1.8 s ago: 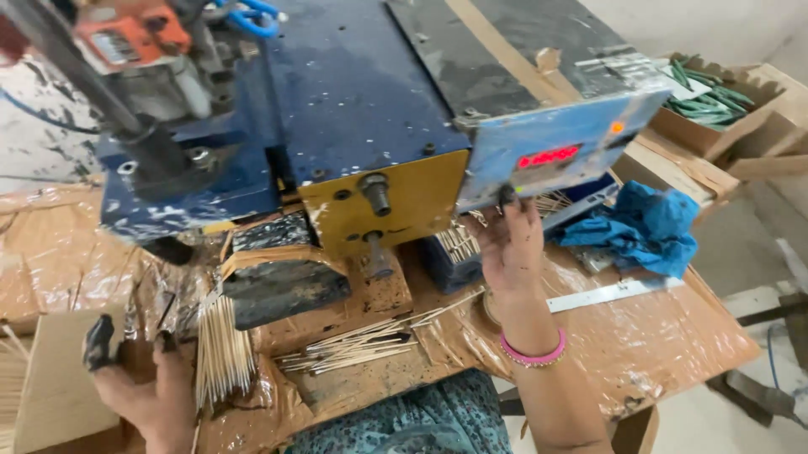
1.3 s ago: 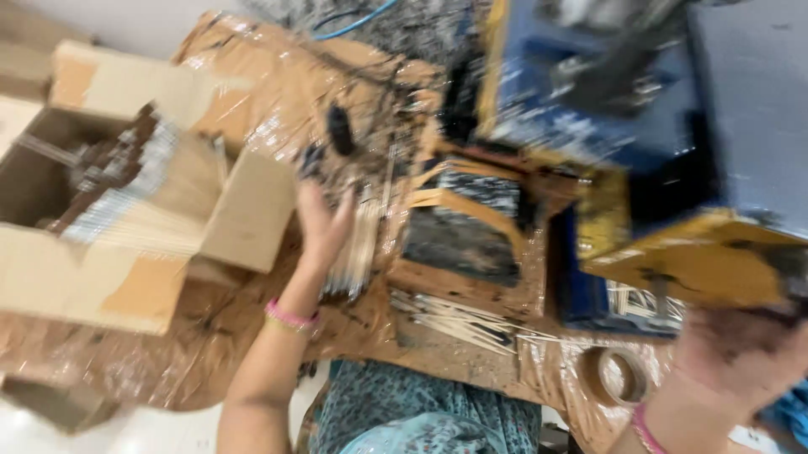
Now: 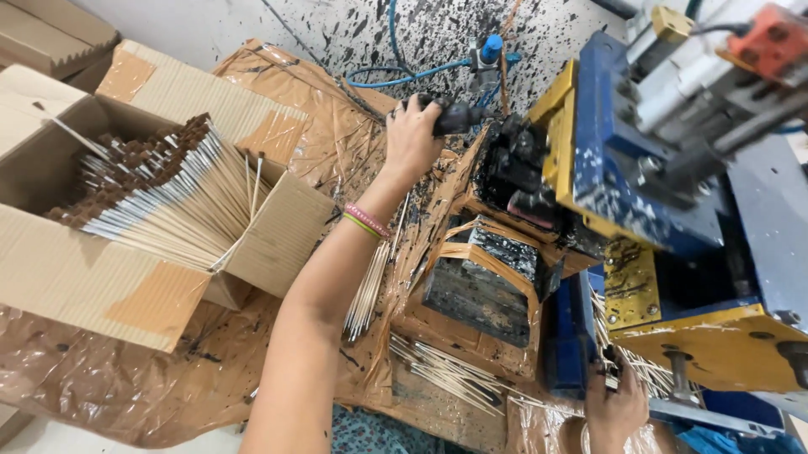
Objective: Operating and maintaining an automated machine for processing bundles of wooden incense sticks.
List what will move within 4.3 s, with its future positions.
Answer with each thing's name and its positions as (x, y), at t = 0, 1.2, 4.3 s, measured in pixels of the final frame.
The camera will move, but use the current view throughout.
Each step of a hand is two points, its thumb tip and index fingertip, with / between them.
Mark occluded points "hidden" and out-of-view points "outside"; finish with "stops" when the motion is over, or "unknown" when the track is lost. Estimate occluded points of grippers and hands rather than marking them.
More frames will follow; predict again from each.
black squeeze bottle: (449, 117) (484, 116) hidden
left hand: (436, 138)/(443, 104) (465, 119)/(472, 108) unknown
right hand: (599, 366)/(617, 356) (598, 367)/(612, 364) outside/(360, 413)

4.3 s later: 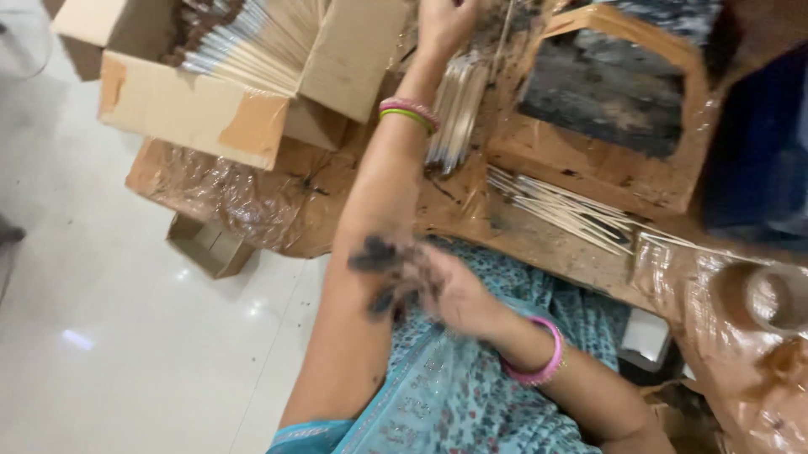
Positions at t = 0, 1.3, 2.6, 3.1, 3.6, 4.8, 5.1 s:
right hand: (442, 292)/(407, 248) (551, 330)/(556, 311) (557, 338)/(568, 320) (568, 345)/(577, 331) (802, 396)/outside outside outside

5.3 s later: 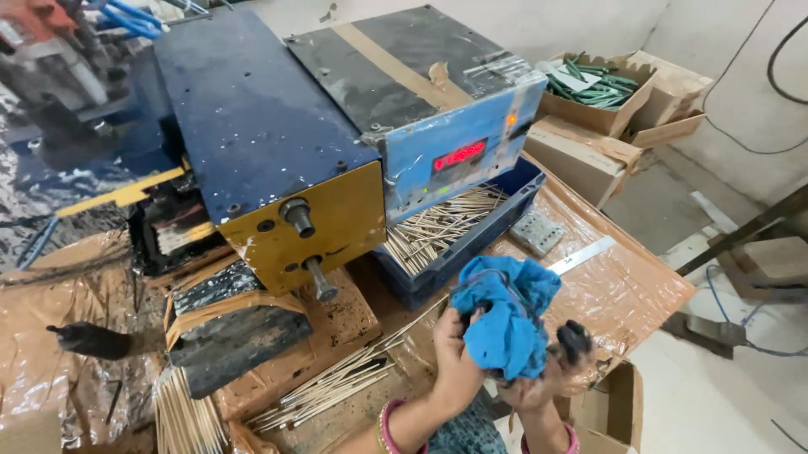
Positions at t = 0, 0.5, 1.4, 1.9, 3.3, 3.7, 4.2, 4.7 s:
blue cloth rag: (508, 315) (529, 342) (606, 214) (545, 239) (339, 301) (292, 303) stops
blue plastic crate of sticks: (454, 230) (454, 230) (454, 230) (460, 209) hidden (439, 212) stops
bundle of wooden brush sticks: (186, 416) (186, 416) (186, 416) (186, 416) (186, 416) (186, 416) (168, 407) (168, 444)
left hand: (490, 313)/(496, 302) (517, 394)/(519, 350) (470, 287)/(458, 260) (443, 242)/(433, 235) outside outside (214, 405)/(171, 411) (184, 442)/(181, 429)
right hand: (519, 363)/(537, 340) (552, 347)/(537, 327) (585, 247)/(615, 217) (503, 254)/(498, 245) (301, 302)/(299, 283) (353, 324)/(359, 301) (380, 327)/(383, 311) (379, 344)/(372, 323)

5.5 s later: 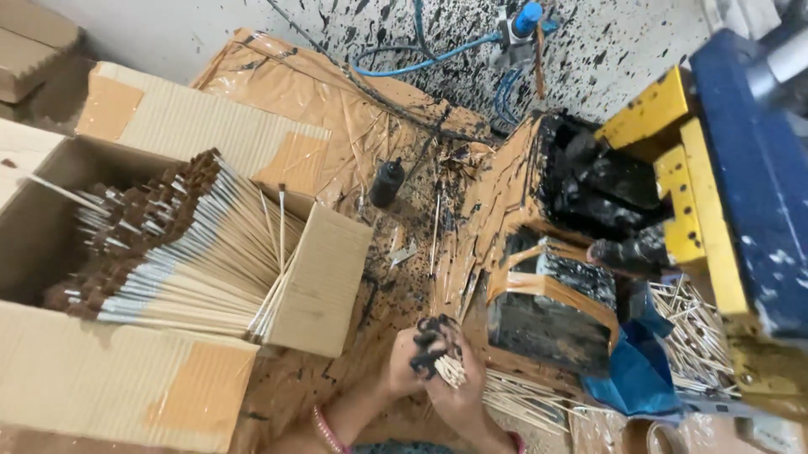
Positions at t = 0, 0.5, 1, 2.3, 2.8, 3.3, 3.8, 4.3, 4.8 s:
bundle of wooden brush sticks: (447, 367) (429, 352) (412, 338) (456, 345) (262, 276) (302, 322) stops
roll of brown tape: (656, 438) (656, 438) (656, 438) (656, 438) (656, 438) (656, 438) (656, 438) outside outside
right hand: (414, 368)/(447, 325) (393, 341)/(401, 346) (392, 334)/(387, 320) unknown

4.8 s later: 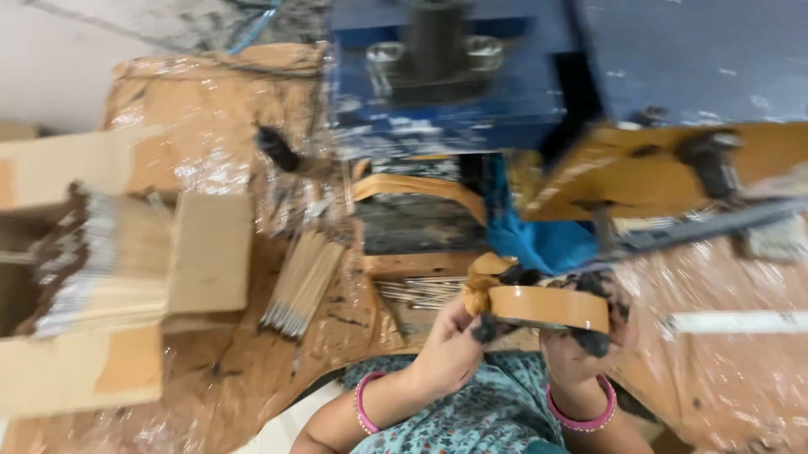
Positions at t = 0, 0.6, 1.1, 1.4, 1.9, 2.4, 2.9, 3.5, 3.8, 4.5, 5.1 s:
roll of brown tape: (548, 309) (538, 227) hidden hidden hidden hidden outside outside outside (804, 372) (747, 352)
left hand: (484, 331)/(489, 324) (344, 187)/(359, 172) (342, 127)/(361, 118) (366, 118)/(402, 105) (337, 133)/(377, 96) (342, 203)/(354, 186) (532, 337)/(531, 312) (648, 336)/(640, 315) (646, 323)/(648, 312) (688, 374)/(692, 328) (615, 330)/(611, 324)
right hand: (612, 314)/(620, 289) (556, 211)/(594, 187) (524, 138)/(536, 123) (529, 121)/(528, 112) (600, 179)/(580, 175) (588, 203)/(595, 187) (760, 352)/(761, 317) outside (789, 386)/(806, 353) (772, 381)/(781, 350) (738, 361)/(764, 331)

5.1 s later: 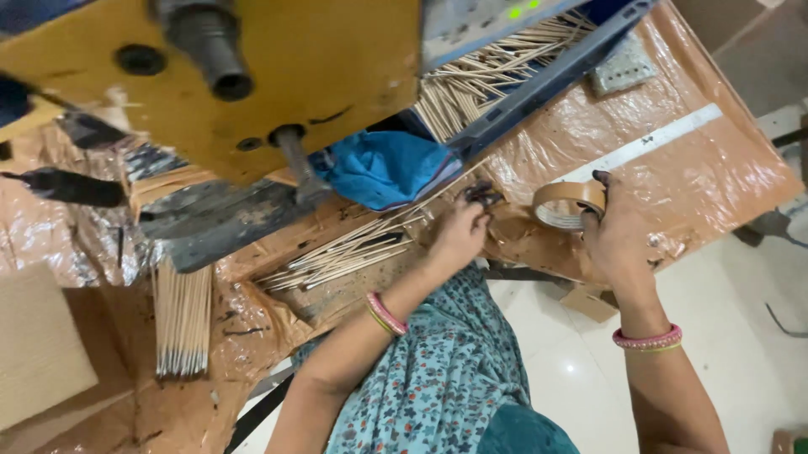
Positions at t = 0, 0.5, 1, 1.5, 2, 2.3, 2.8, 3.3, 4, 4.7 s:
blue cloth rag: (385, 168) (385, 168) (429, 147) (440, 174) (335, 227) (400, 259) (285, 118) (300, 138) (320, 221) (285, 166)
roll of brown tape: (568, 206) (551, 203) (535, 200) (524, 229) stops
left hand: (485, 224)/(482, 219) (450, 215)/(443, 213) (384, 158)/(361, 135) (368, 203)/(359, 169) (313, 256)/(300, 240) (348, 276)/(338, 252) (80, 281)/(49, 277) (46, 274)/(22, 272) (94, 323)/(78, 232) (229, 247)/(256, 237)
right hand: (589, 210)/(601, 172) (523, 215)/(539, 166) (562, 203)/(559, 161) (563, 260)/(571, 199) (674, 218)/(510, 177) (375, 265)/(366, 212) (198, 106)/(198, 75) (188, 89)/(185, 68) (249, 263)/(234, 205) (202, 198)/(168, 109)

